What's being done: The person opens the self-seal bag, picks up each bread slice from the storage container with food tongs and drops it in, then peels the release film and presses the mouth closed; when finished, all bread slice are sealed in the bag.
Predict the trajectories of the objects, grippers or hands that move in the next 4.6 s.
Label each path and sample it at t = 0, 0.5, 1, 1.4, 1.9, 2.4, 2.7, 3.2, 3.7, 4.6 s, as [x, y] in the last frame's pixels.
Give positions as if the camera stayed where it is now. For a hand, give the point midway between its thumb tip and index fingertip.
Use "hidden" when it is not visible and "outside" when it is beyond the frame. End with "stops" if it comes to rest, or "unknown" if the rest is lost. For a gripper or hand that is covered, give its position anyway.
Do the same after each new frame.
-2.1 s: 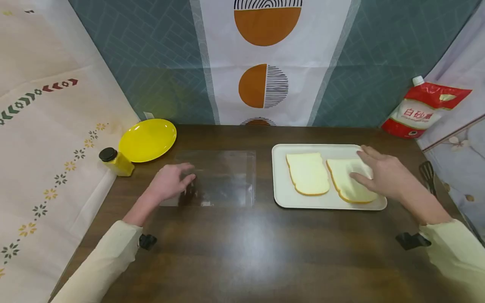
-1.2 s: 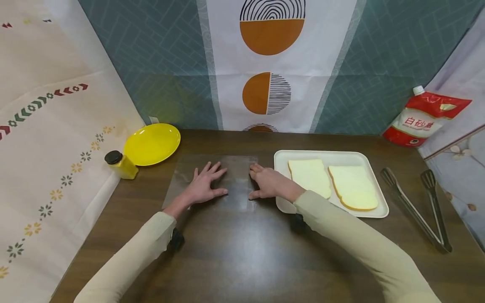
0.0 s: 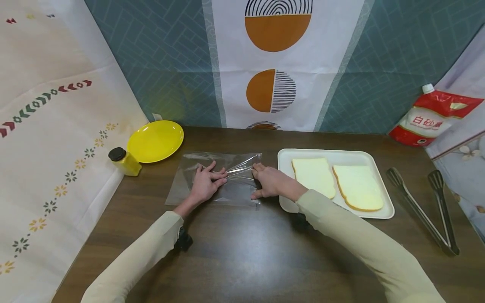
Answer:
left hand: [224, 178] [222, 174] [219, 169] [219, 170] [218, 170] [218, 169] [218, 169] [217, 169] stops
right hand: [249, 184] [249, 184] [248, 184] [238, 187] [241, 182] [243, 183] [234, 189] [242, 181] [317, 165] [426, 209]

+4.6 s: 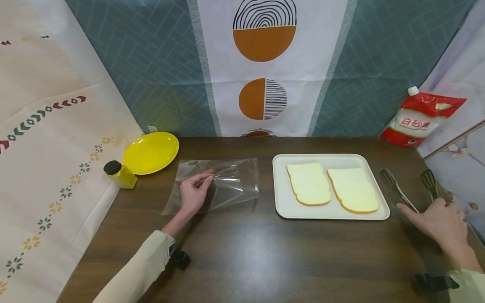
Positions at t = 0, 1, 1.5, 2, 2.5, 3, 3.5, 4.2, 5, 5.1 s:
metal food tongs: [425, 209] [423, 205] [418, 207] [399, 222] [384, 226] [378, 225] [374, 222] stops
right hand: [420, 208] [425, 205] [420, 205] [400, 221] [387, 228] [381, 229] [376, 224] [375, 226] [377, 229] [377, 230]

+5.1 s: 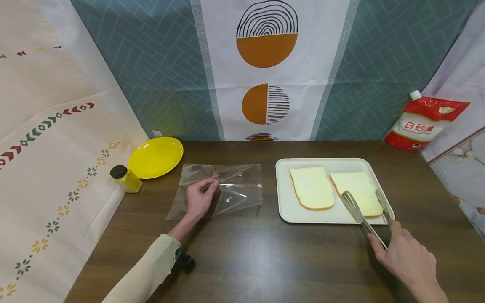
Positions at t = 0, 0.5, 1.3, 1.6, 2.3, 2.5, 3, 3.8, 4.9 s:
metal food tongs: [378, 224] [379, 222] [344, 212] [328, 208] [309, 201] [305, 199] [292, 194] [269, 190] [255, 190]
white bread slice: [357, 194] [358, 188] [312, 184] [291, 184] [271, 188] [268, 190] [257, 189] [236, 189] [227, 189]
right hand: [382, 234] [384, 230] [349, 218] [332, 212] [315, 203] [311, 202] [299, 196] [274, 192] [260, 189]

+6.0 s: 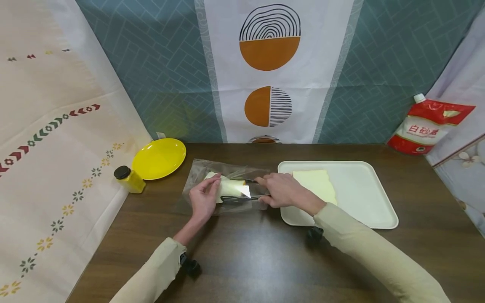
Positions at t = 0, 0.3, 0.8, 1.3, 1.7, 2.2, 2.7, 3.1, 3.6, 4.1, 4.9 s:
metal food tongs: [252, 190] [248, 190] [248, 191] [247, 190] [247, 187] [243, 185] [249, 181] [251, 182] [260, 181] [293, 179] [347, 213]
right hand: [256, 190] [253, 190] [253, 189] [251, 188] [254, 187] [251, 184] [255, 181] [258, 183] [267, 182] [302, 185] [351, 224]

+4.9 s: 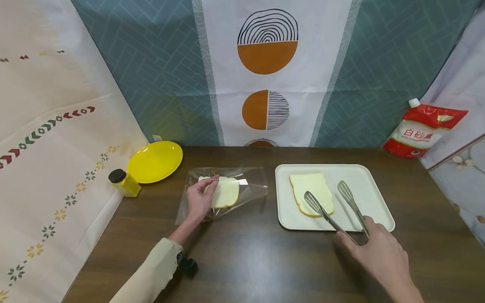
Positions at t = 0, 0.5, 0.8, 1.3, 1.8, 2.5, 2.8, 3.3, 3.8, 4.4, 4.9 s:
metal food tongs: [345, 217] [339, 225] [335, 226] [329, 225] [324, 222] [324, 221] [326, 220] [326, 212] [314, 202] [308, 196] [307, 200]
white bread slice: [311, 194] [311, 194] [311, 194] [311, 194] [311, 194] [311, 187] [308, 186] [297, 180] [273, 183] [267, 184] [263, 193]
right hand: [349, 228] [344, 238] [340, 239] [333, 240] [325, 240] [327, 238] [331, 231] [333, 218] [322, 209] [318, 202] [316, 205]

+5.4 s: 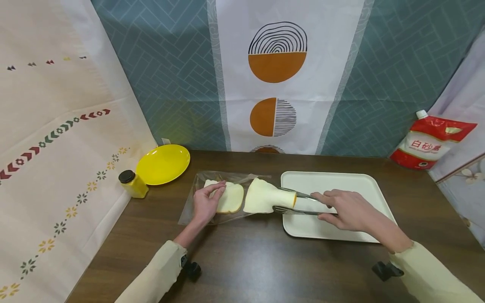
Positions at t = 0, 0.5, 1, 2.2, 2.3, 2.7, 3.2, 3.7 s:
metal food tongs: [305, 204] [290, 198] [284, 195] [262, 196] [261, 196] [256, 196] [252, 196] [251, 195]
white bread slice: [267, 197] [253, 195] [247, 194] [233, 193] [232, 193] [228, 192] stops
right hand: [314, 208] [296, 200] [291, 197] [268, 197] [266, 197] [262, 197] [257, 197] [255, 197]

